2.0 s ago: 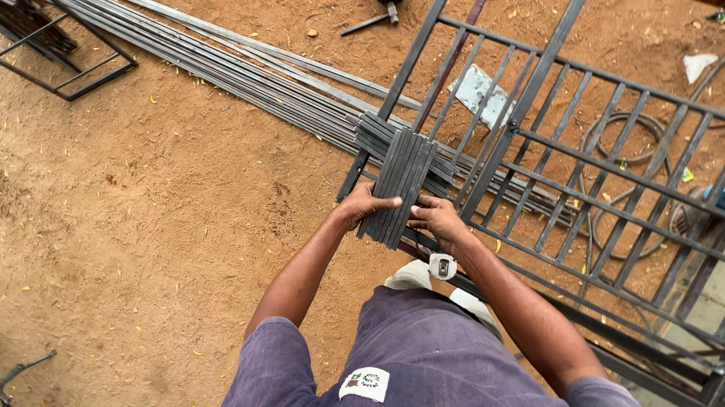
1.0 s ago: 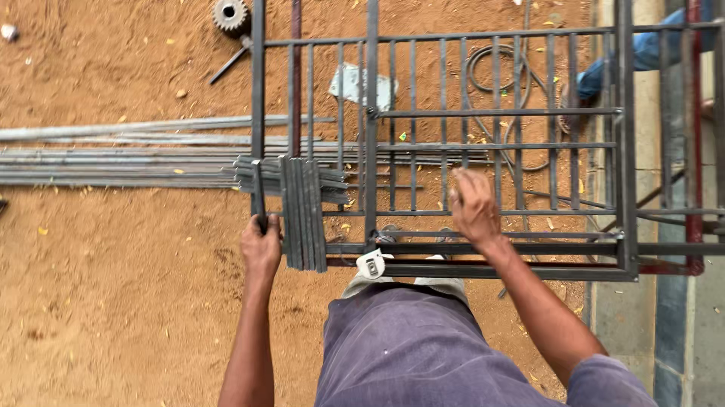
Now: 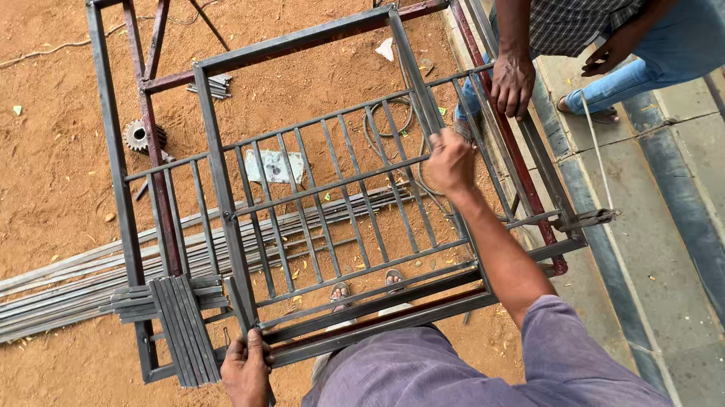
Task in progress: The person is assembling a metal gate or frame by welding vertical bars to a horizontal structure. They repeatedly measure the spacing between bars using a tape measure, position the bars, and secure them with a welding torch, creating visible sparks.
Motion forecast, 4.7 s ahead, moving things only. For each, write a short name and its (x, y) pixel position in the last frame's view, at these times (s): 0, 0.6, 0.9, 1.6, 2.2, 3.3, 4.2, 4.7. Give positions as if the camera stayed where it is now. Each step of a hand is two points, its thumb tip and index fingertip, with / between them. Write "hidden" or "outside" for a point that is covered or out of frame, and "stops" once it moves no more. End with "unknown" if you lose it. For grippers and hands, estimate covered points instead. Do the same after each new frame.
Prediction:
white and green tape measure: (246, 366) (246, 366) (246, 366) (244, 362) (242, 359) (339, 298) outside (233, 311)
short grey metal bar: (248, 339) (273, 333) (281, 327) (246, 253) (229, 276) (273, 252) stops
short grey metal bar: (431, 115) (468, 105) (463, 115) hidden hidden (194, 242) stops
left hand: (254, 333)/(262, 340) (275, 325)/(282, 333) (283, 317)/(290, 325) (263, 257)/(267, 254) (232, 275)/(233, 266) (278, 249)/(276, 256) stops
right hand: (434, 135)/(438, 145) (474, 143)/(477, 147) (470, 148)/(476, 148) (380, 255)/(375, 238) (266, 370)/(241, 368) (347, 299)/(348, 281) outside/(180, 382) outside

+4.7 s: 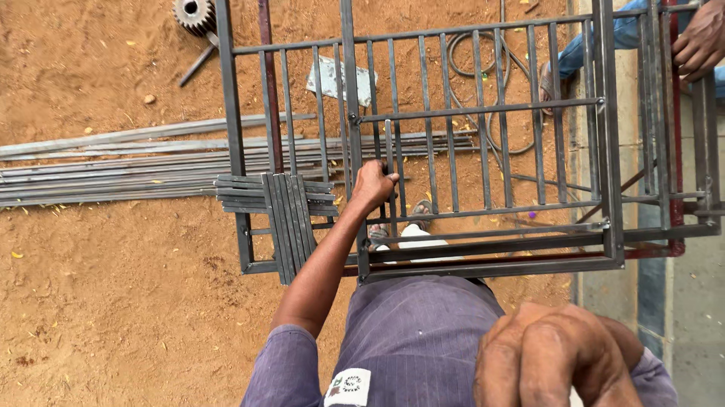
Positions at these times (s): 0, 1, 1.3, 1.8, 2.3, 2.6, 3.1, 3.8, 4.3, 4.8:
white and green tape measure: (511, 234) (506, 151) (488, 136) (473, 129) (470, 128) (470, 127) (469, 127) (460, 129) (425, 147) (426, 148)
short grey metal bar: (391, 177) (378, 177) (381, 175) (378, 172) stops
left hand: (398, 177)/(392, 181) (387, 174)/(378, 175) (387, 175)/(379, 175) (387, 171)/(374, 164) (385, 170)/(378, 164) (386, 171)/(379, 163) (386, 170)/(378, 160) (385, 168)/(376, 156) (384, 168)/(376, 157) (384, 170)/(379, 166)
right hand: outside (490, 171)/(489, 155) (474, 149)/(477, 140) (461, 141)/(462, 134) (458, 140)/(459, 132) (457, 138)/(459, 131) (456, 139)/(459, 130) (448, 135)/(450, 122) (426, 151)/(419, 140) (378, 116)/(392, 114)

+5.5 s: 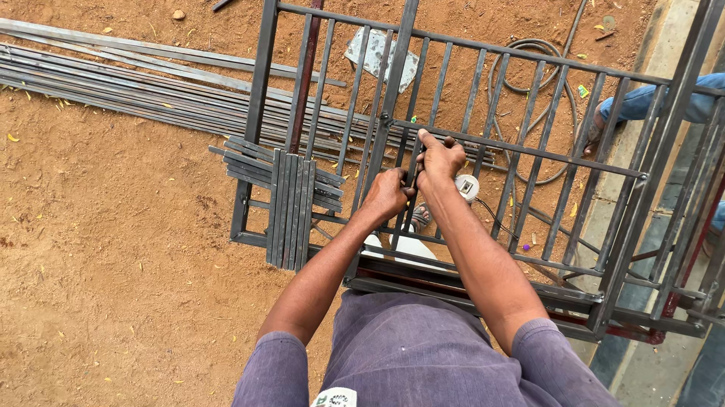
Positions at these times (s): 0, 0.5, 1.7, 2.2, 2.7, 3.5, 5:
short grey metal bar: (408, 187) (408, 186) (402, 174) (400, 174) (395, 184) stops
left hand: (413, 191)/(407, 183) (412, 190)/(409, 180) (407, 177)/(405, 162) (405, 174)/(401, 169) (400, 182)/(393, 175) stops
right hand: (422, 131)/(442, 136) (422, 132)/(443, 136) (699, 306)/outside unknown

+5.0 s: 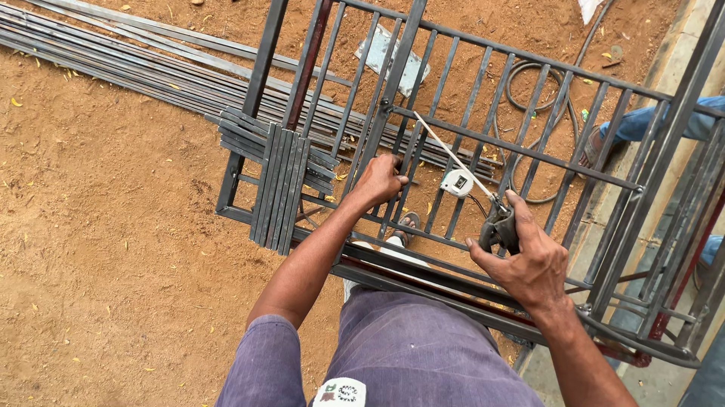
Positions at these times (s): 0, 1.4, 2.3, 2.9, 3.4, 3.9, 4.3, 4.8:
short grey metal bar: (402, 176) (398, 177) (400, 176) (396, 178) (407, 168) (397, 172) (387, 168) (387, 175)
welding electrode holder with rod: (500, 228) (493, 232) (520, 233) (688, 360) (642, 362) (610, 364) (601, 347) (597, 350)
left hand: (406, 183)/(400, 176) (405, 182)/(399, 178) (406, 179)/(400, 178) (403, 178)/(399, 174) (413, 171)/(409, 164) (404, 171)/(396, 168) (389, 166)/(386, 160) (393, 170)/(389, 162)
right hand: (473, 246)/(514, 195) (470, 247)/(508, 194) (487, 243)/(534, 195) (640, 349)/(682, 361) unknown

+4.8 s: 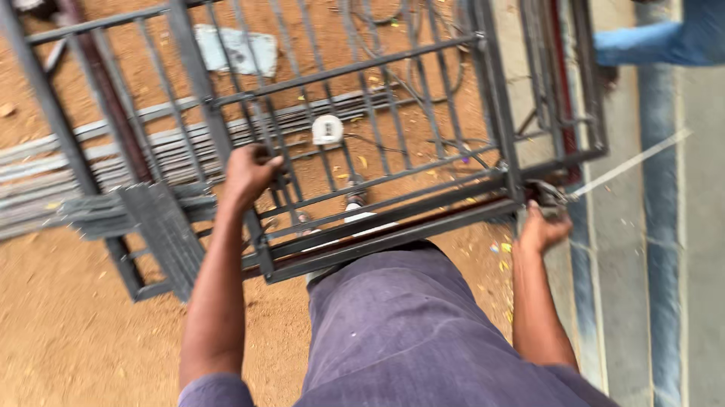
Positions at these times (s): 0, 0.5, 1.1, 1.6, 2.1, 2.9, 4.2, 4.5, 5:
white and green tape measure: (327, 130) (316, 143) (365, 173) (370, 189) (315, 192) (361, 182) (349, 185) stops
short grey metal bar: (275, 167) (275, 163) (272, 157) (281, 154) (274, 150) (281, 142) stops
welding electrode holder with rod: (547, 199) (530, 196) stops
left hand: (280, 158)/(275, 153) (284, 162)/(275, 153) (281, 172)/(255, 129) (291, 167)/(263, 128) (312, 167)/(311, 163) (299, 154)/(270, 144) (297, 152)/(278, 154) (300, 154)/(279, 154) (302, 159)/(275, 153)
right hand: (532, 199)/(559, 200) (337, 162)/(324, 125) (369, 169)/(369, 150) (373, 176)/(371, 163) (324, 192)/(325, 170) (366, 184)/(369, 177) (356, 189)/(356, 181) stops

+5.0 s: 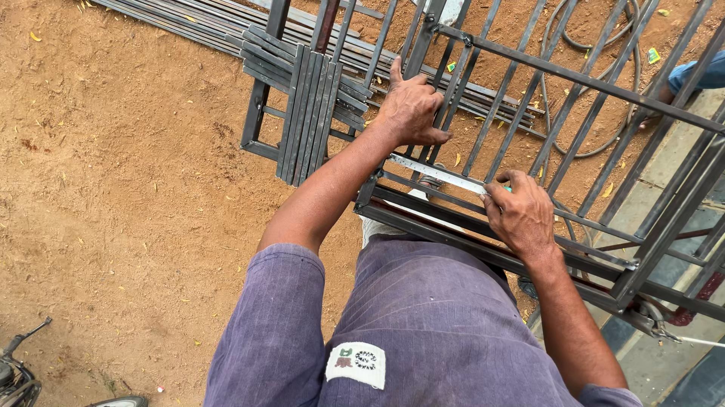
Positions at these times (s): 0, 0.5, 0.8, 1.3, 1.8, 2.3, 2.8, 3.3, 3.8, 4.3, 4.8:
white and green tape measure: (501, 191) (504, 191) (505, 191) (565, 153) (544, 104) (558, 113) (510, 199) (498, 191) (497, 190) (499, 191) (482, 177)
right hand: (483, 198)/(489, 190) (486, 198)/(491, 190) (487, 198)/(492, 190) (544, 155)/(551, 149) (526, 111)/(533, 107) (540, 118)/(547, 110) (495, 202)/(499, 191) (481, 193)/(485, 188) (481, 191)/(484, 186) (487, 191)/(494, 175) (483, 175)/(496, 161)

